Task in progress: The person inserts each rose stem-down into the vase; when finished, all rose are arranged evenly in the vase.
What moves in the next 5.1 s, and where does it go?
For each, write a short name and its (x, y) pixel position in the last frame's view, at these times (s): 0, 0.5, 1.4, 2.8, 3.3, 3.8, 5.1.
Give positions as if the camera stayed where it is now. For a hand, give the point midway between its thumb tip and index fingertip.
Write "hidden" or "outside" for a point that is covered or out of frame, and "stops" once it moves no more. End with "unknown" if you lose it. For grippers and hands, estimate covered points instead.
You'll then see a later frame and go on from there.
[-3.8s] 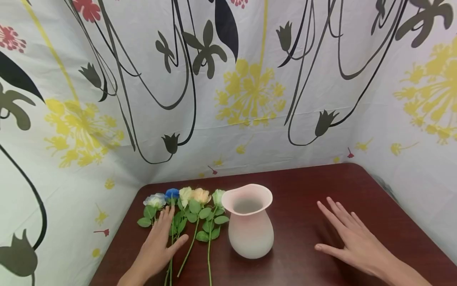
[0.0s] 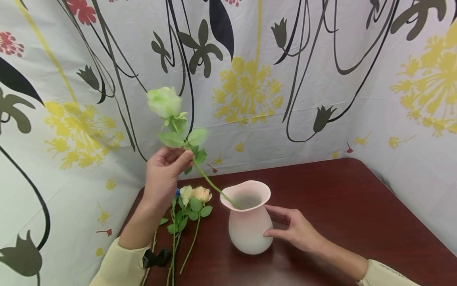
light green rose: (177, 130) (216, 137) (273, 178) (266, 178) stops
left hand: (195, 149) (223, 164) (250, 184) (188, 175) (189, 190) (196, 204) (209, 218)

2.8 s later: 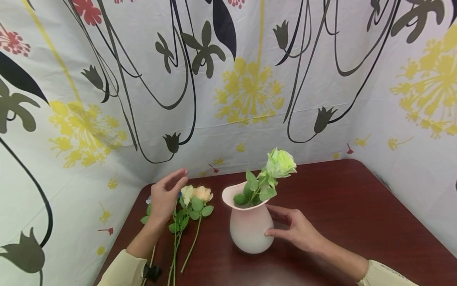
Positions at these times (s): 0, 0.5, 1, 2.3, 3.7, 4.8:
peach rose: (202, 205) (202, 205) (202, 205) (207, 207) (196, 182) (142, 135)
left hand: (190, 174) (190, 189) (198, 203) (210, 217) (200, 190) (164, 145)

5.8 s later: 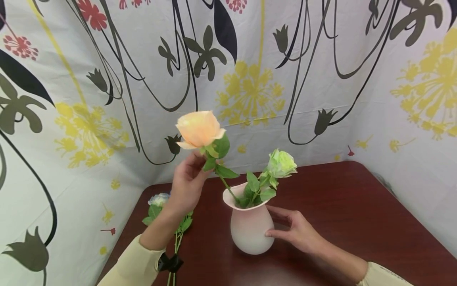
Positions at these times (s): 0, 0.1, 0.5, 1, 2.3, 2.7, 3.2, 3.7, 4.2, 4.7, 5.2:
peach rose: (208, 149) (215, 153) (241, 169) (262, 183) (268, 189) stops
left hand: (219, 162) (223, 164) (238, 178) (250, 192) (205, 176) (184, 179) (177, 193) (184, 205) (189, 210) (194, 208) (192, 212)

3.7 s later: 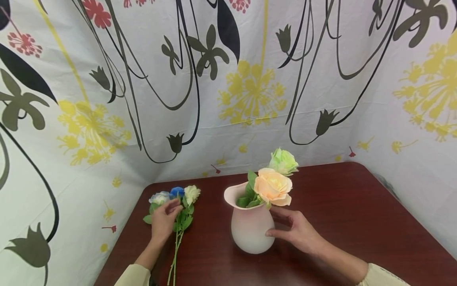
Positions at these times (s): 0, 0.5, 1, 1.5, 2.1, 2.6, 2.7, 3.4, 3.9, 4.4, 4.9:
cream white rose: (189, 203) (189, 203) (189, 203) (191, 201) (194, 200) (188, 192) (185, 189) (164, 175) (148, 163) (132, 141) (148, 126)
left hand: (185, 203) (190, 208) (195, 207) (193, 211) (191, 215) (188, 205) (186, 202) (170, 184) (157, 169) (146, 147) (168, 135)

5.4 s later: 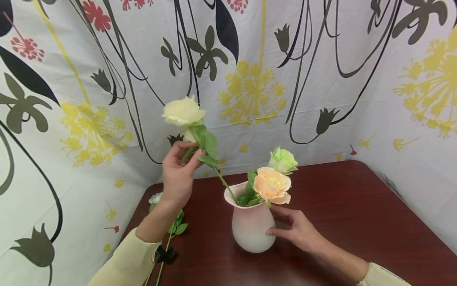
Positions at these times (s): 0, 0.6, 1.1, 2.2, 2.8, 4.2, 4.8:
cream white rose: (195, 133) (233, 150) (248, 163) (246, 165) stops
left hand: (205, 149) (236, 169) (247, 179) (246, 181) (215, 174) (177, 212) (180, 218)

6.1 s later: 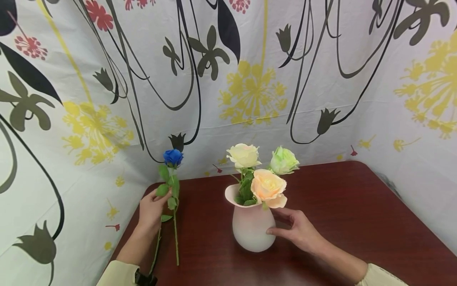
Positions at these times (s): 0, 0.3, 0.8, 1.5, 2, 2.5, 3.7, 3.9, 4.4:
dark blue rose: (173, 175) (166, 163) (152, 149) (139, 141) (145, 136) (138, 128) (230, 153) (239, 159) (251, 167)
left hand: (175, 189) (172, 179) (163, 165) (155, 149) (166, 145) (162, 138) (231, 174) (239, 183) (243, 190)

